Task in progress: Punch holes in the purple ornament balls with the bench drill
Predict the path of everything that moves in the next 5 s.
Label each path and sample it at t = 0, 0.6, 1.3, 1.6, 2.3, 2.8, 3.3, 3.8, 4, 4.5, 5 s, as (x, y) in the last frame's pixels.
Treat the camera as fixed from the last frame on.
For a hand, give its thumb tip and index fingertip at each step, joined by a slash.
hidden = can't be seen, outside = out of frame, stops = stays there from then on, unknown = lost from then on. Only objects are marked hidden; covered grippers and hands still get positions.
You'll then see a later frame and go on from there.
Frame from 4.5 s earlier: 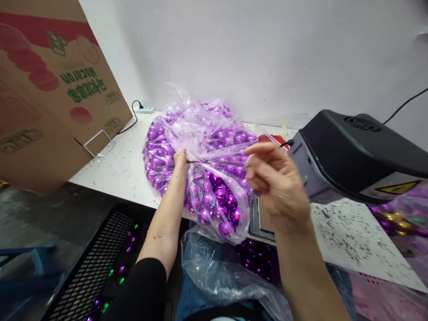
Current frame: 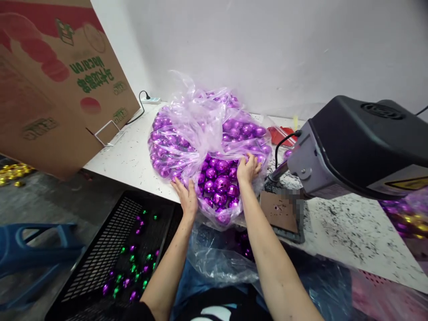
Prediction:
clear plastic bag of purple balls: (207, 152) (211, 150) (213, 144) stops
drill feed lever with red handle: outside outside outside outside outside outside outside (424, 224) (412, 229) (401, 232) (396, 232)
purple ornament ball: hidden hidden hidden (273, 217) (275, 201) (283, 205) stops
left hand: (191, 182)/(175, 176) (211, 191)/(202, 176) unknown
right hand: (240, 156)/(248, 155) (245, 184)/(242, 171) (236, 222)/(230, 212) (271, 250)/(262, 243) (326, 238)/(308, 230) (369, 230)/(351, 217) outside/(411, 148) (385, 208)/(395, 214) (377, 211)/(382, 219) (373, 212)/(366, 219) (371, 212)/(363, 221)

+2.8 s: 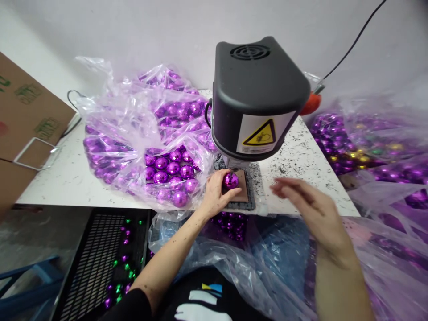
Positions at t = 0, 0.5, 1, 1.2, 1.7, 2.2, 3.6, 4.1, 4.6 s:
drill feed lever with red handle: (310, 103) (325, 98) (303, 176) (298, 183) (293, 187) (292, 188) (321, 128) (318, 109) (321, 103)
purple ornament ball: hidden hidden hidden hidden hidden hidden (189, 166) (222, 180) (231, 181)
left hand: (237, 187)/(231, 172) (237, 185)/(232, 174) (237, 186)/(232, 173) (237, 186)/(232, 173) (238, 186)/(232, 173) (237, 186)/(232, 173) (195, 166)/(192, 161) (226, 182)/(222, 173) (236, 186)/(231, 173)
right hand: (284, 187)/(277, 177) (305, 87)/(291, 96) (281, 166)/(287, 170) (278, 170)/(282, 177) (276, 172)/(273, 180) (276, 172)/(273, 182) (313, 111)/(301, 124) (309, 88)/(297, 110) (305, 84)/(297, 107)

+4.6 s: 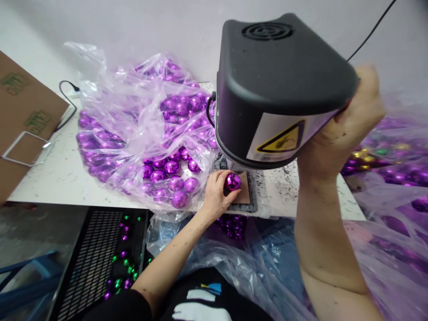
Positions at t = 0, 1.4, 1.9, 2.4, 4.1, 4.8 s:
drill feed lever with red handle: (353, 100) (305, 196) (337, 168) (347, 143) hidden (346, 98)
purple ornament ball: hidden hidden hidden hidden (222, 182) (233, 183)
left hand: (238, 188)/(233, 174) (237, 189)/(233, 173) (239, 190)/(232, 174) (210, 197)/(211, 181) (228, 188)/(222, 171) (241, 189)/(235, 174)
right hand: (337, 75)/(317, 104) (283, 181)/(285, 183) (316, 164)/(306, 155) (326, 138)/(317, 130) unknown

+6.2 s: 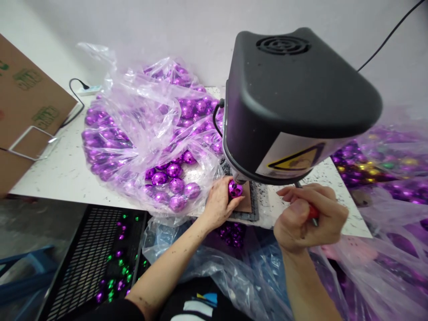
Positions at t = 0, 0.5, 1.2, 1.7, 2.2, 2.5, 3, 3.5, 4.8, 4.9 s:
drill feed lever with red handle: (312, 210) (326, 207) (372, 150) (363, 124) (353, 113) (341, 106) (355, 115) (364, 115) (360, 115) (360, 116)
purple ornament ball: (193, 191) (193, 191) (193, 191) (195, 185) (222, 220) (224, 212) (228, 217) (221, 205) (234, 187) (234, 187)
left hand: (241, 195)/(236, 181) (243, 196)/(237, 181) (206, 218)/(209, 204) (199, 191)/(198, 176) (223, 219)/(225, 204) (223, 211)/(226, 198) (226, 217)/(229, 200) (228, 213)/(222, 197) (240, 193)/(233, 179) (240, 193)/(233, 179)
right hand: (291, 196)/(288, 192) (302, 188)/(301, 178) (375, 119)/(334, 141) (365, 87)/(331, 126) (383, 80)/(327, 115) (351, 72)/(321, 111) (382, 75)/(323, 112) (391, 80)/(338, 118) (375, 79)/(332, 118) (365, 79)/(330, 118)

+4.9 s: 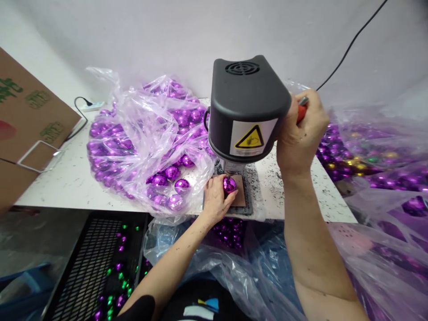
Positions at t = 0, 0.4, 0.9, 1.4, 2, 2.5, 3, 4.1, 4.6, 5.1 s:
drill feed lever with red handle: (300, 112) (301, 164) (291, 184) (278, 188) (305, 119) (304, 109) (302, 109) (303, 111) (309, 133) (293, 183)
purple ornament ball: (182, 186) (182, 186) (182, 186) (182, 186) (182, 186) (182, 186) (185, 180) (228, 186) stops
left hand: (234, 190)/(227, 177) (233, 190)/(227, 178) (234, 191)/(229, 178) (234, 192)/(228, 178) (234, 193)/(228, 179) (203, 215)/(203, 199) (190, 183)/(188, 169) (234, 191)/(227, 176) stops
right hand: (291, 88)/(287, 116) (284, 157)/(282, 154) (276, 171)/(269, 175) (272, 180)/(266, 178) (303, 103)/(286, 126) (295, 93)/(291, 121) (296, 90)/(289, 120) (303, 86)/(291, 119) (297, 116)/(287, 133) (276, 177)/(276, 171)

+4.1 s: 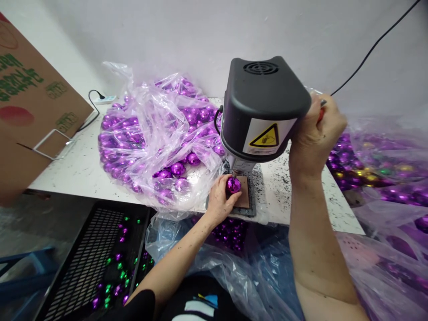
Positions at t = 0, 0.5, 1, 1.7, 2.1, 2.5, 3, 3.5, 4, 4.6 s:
drill feed lever with red handle: (320, 113) (326, 135) (302, 186) (291, 193) (306, 163) (318, 124) (324, 116) (320, 114) stops
purple ornament ball: (233, 185) (234, 185) (234, 185) (235, 185) (234, 185) (226, 228) hidden hidden hidden hidden
purple ornament ball: (181, 185) (181, 185) (181, 185) (181, 185) (181, 185) (181, 185) (183, 192) (198, 191) (223, 187) (234, 186)
left hand: (239, 191)/(233, 176) (239, 189)/(232, 177) (239, 189)/(233, 177) (241, 190)/(233, 177) (241, 189)/(234, 177) (235, 242)/(229, 213) (187, 196)/(184, 185) (197, 188)/(203, 177) (229, 191)/(224, 176) (235, 193)/(234, 176)
right hand: (325, 87)/(306, 121) (315, 117)/(302, 135) (285, 178)/(286, 173) (272, 188)/(274, 179) (302, 157)/(292, 153) (325, 107)/(299, 130) (316, 89)/(302, 126) (308, 89)/(299, 119) (314, 90)/(302, 121) (313, 92)/(303, 123)

